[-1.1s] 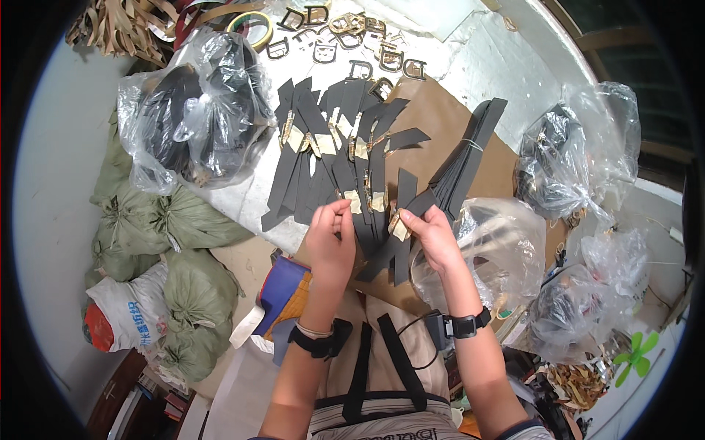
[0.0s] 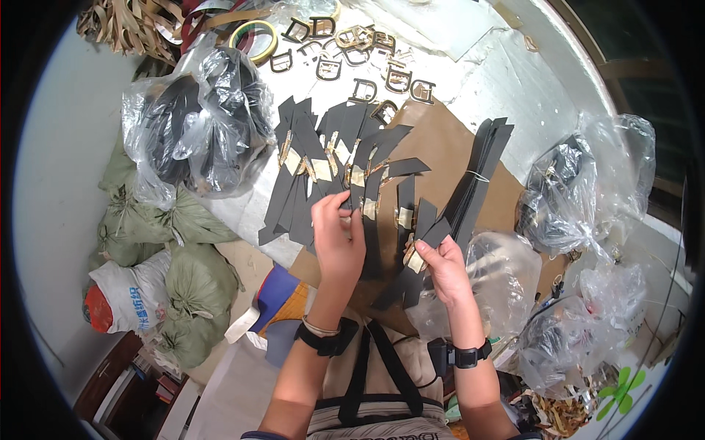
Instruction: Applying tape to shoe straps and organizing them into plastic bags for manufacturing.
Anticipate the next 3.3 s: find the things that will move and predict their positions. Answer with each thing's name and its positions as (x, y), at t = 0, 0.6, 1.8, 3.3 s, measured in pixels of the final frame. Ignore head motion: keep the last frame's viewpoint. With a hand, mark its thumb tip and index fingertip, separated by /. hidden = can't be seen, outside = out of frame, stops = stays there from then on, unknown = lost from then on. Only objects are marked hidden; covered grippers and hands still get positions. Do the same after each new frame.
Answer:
bunch of taped black straps: (418, 260) (374, 248) (396, 228) (423, 274)
banded bundle of black straps: (475, 187) (475, 187) (470, 189) (472, 270)
left hand: (357, 214)/(346, 193) (346, 212)/(345, 205) (398, 235)/(402, 226) (449, 285)/(436, 257)
right hand: (418, 243)/(416, 228) (370, 243)/(368, 230) (468, 184)/(495, 174) (479, 291)/(439, 253)

